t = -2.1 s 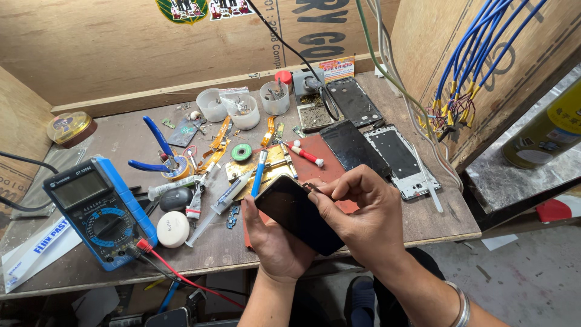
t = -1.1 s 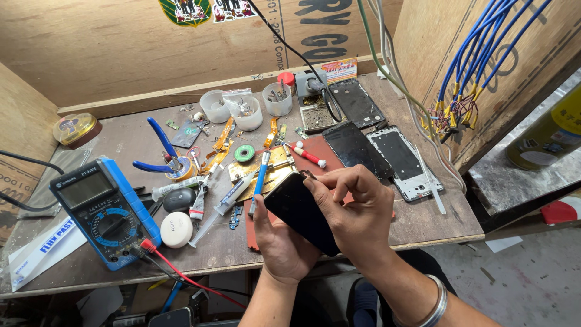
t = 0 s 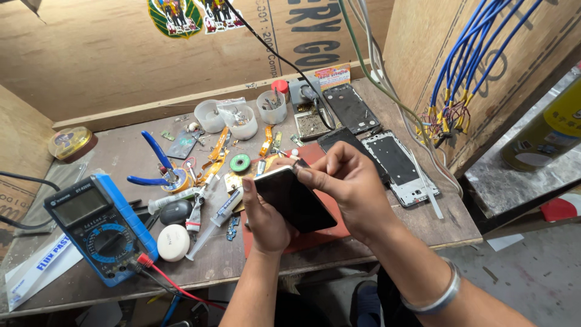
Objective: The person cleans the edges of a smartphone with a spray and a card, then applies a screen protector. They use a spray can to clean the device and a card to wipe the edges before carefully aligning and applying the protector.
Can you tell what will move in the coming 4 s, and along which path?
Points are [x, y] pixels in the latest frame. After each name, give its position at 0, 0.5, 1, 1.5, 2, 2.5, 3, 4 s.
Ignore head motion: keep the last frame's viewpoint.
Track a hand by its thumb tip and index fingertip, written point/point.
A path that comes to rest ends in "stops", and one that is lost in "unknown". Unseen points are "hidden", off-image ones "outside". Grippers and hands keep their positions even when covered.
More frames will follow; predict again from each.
black smartphone: [295, 200] [304, 196] [301, 198] [301, 199] [302, 199] [304, 200] [307, 200] [313, 203]
thin razor blade: [300, 164] [328, 157] [316, 158] [316, 158] [316, 159] [318, 161] [317, 165] [324, 165]
left hand: [243, 176]/[294, 170] [257, 184]/[319, 170] [251, 182]/[315, 168] [252, 183]/[315, 168] [253, 183]/[316, 170] [259, 182]/[320, 169] [265, 183]/[323, 172] [277, 175]/[293, 169]
right hand: [308, 174]/[332, 171] [333, 169]/[343, 152] [325, 165]/[324, 158] [325, 166]/[322, 156] [326, 165]/[323, 157] [333, 164]/[322, 155] [329, 166]/[321, 161] [333, 167]/[324, 162]

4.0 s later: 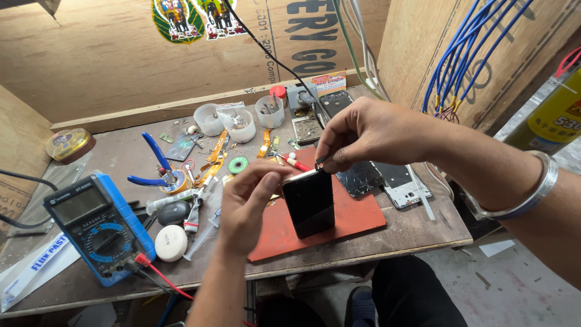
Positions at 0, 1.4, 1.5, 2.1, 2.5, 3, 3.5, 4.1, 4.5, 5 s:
thin razor blade: [320, 166] [326, 177] [326, 176] [317, 179] [310, 178] [310, 178] [306, 181] [301, 177] [307, 171] [313, 153]
left hand: [275, 175]/[291, 170] [313, 191]/[314, 178] [312, 190]/[310, 178] [289, 197]/[305, 178] [286, 196]/[295, 180] [296, 192]/[301, 178] [294, 190]/[303, 176] [291, 184]/[298, 177] [318, 209]/[305, 171] [319, 202]/[310, 174]
right hand: [329, 168]/[320, 164] [337, 180]/[326, 173] [337, 180]/[327, 173] [330, 182]/[319, 171] [326, 180]/[318, 174] [323, 177]/[315, 173] [325, 181]/[317, 181] [313, 176]/[309, 172] [315, 173]/[306, 154] [492, 102]/[531, 70]

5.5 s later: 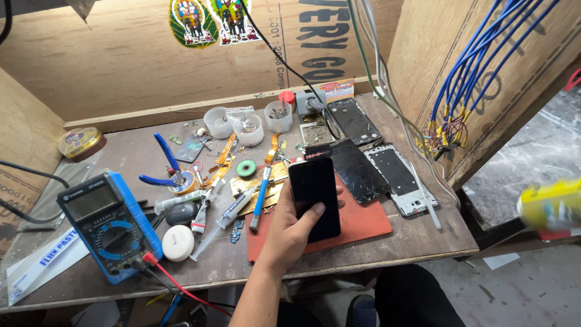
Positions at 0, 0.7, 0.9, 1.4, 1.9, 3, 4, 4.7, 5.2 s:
black smartphone: [315, 199] [321, 209] [321, 210] [321, 211] [322, 211] [314, 206] [315, 209] stops
thin razor blade: [317, 153] [330, 160] [330, 160] [331, 160] [333, 162] [317, 157] [323, 170] [315, 180] [315, 182]
yellow spray can with red straw: [556, 205] [390, 272] [390, 276] [390, 276] [379, 276] [551, 191] [536, 161] stops
left hand: [321, 207]/[313, 171] [326, 217]/[318, 176] [325, 218]/[317, 176] [327, 218]/[318, 177] [329, 218]/[320, 177] [320, 213]/[314, 175] [323, 218]/[320, 185] [339, 229]/[326, 193] [336, 230]/[326, 195]
right hand: [512, 156]/[565, 119] [383, 260]/[392, 197] [383, 264]/[393, 200] [382, 264]/[393, 201] [371, 265]/[383, 204] [505, 154]/[569, 116] [331, 187]/[326, 150] [320, 180]/[308, 153] [323, 184]/[329, 161]

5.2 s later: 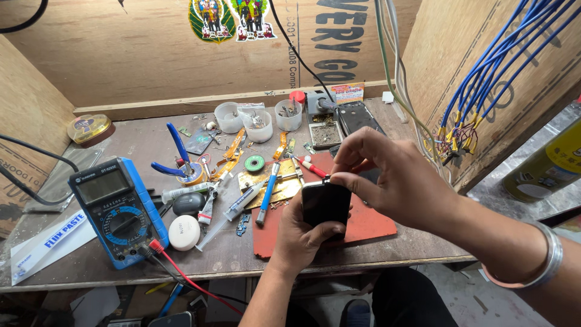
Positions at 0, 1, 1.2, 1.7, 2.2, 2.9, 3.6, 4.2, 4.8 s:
thin razor blade: [327, 178] [329, 180] [328, 184] [329, 193] [328, 196] [326, 198] [321, 196] [317, 191] [324, 184]
left hand: [344, 227]/[335, 193] [315, 219]/[316, 185] [302, 190]/[308, 184] [310, 203]/[304, 203] [318, 207]/[306, 204] [305, 208]/[304, 201] [302, 205]/[307, 197] [303, 202]/[306, 197] [316, 214]/[329, 198]
right hand: [335, 180]/[342, 158] [341, 180]/[361, 170] [343, 184]/[360, 174] [342, 194]/[362, 184] [340, 197]/[366, 190] [336, 205]/[364, 192] [329, 205]/[360, 190] [328, 195]/[353, 179] [337, 187]/[363, 174]

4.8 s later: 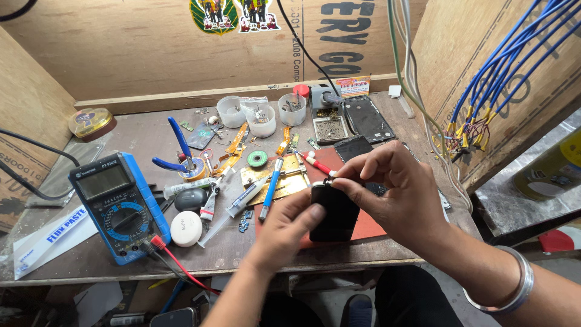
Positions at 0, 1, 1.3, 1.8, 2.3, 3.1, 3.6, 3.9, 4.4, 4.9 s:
thin razor blade: [329, 181] [318, 180] [316, 180] [316, 180] [317, 182] [321, 181] [325, 179] [327, 180] [328, 186] [329, 174]
left hand: [320, 211]/[334, 195] [335, 212]/[342, 199] [334, 212]/[339, 198] [301, 190]/[308, 180] [303, 195]/[310, 190] [308, 200]/[309, 192] [310, 194]/[319, 180] [316, 194]/[319, 183] [312, 200]/[312, 190] [341, 217]/[326, 186]
right hand: [342, 184]/[370, 171] [332, 175]/[370, 174] [329, 178]/[367, 167] [329, 177]/[370, 166] [330, 182]/[371, 172] [335, 179]/[376, 176] [337, 178]/[377, 175] [342, 180]/[380, 176] [343, 187]/[383, 183] [344, 177]/[374, 172]

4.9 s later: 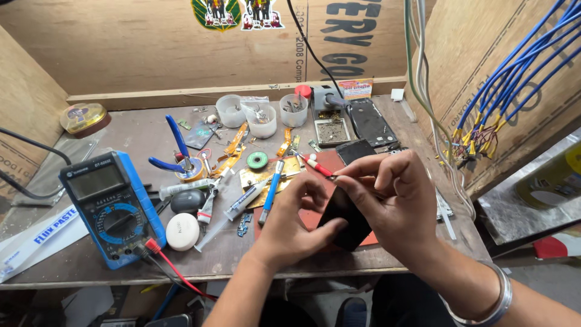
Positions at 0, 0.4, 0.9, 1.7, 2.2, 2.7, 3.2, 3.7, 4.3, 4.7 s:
black smartphone: [346, 218] [348, 218] [346, 200] [349, 200] [348, 198] [351, 200] [348, 199] [355, 203] [360, 202] [349, 199]
thin razor blade: [334, 179] [334, 181] [353, 173] [370, 185] [366, 183] [362, 179] [355, 176] [348, 178] [367, 172] [359, 163]
left hand: [345, 223]/[329, 190] [370, 229]/[332, 184] [347, 209]/[324, 173] [349, 211]/[331, 174] [347, 210]/[329, 172] [350, 213]/[335, 174] [348, 212]/[332, 172] [354, 213]/[344, 178] [354, 215]/[343, 174] [352, 208]/[338, 173]
right hand: [349, 182]/[381, 178] [347, 185]/[380, 178] [367, 181]/[376, 158] [379, 196]/[378, 182] [374, 192]/[375, 179] [367, 189]/[374, 176] [363, 184]/[365, 173] [359, 185]/[361, 173] [377, 182]/[374, 168] [367, 172]/[375, 150]

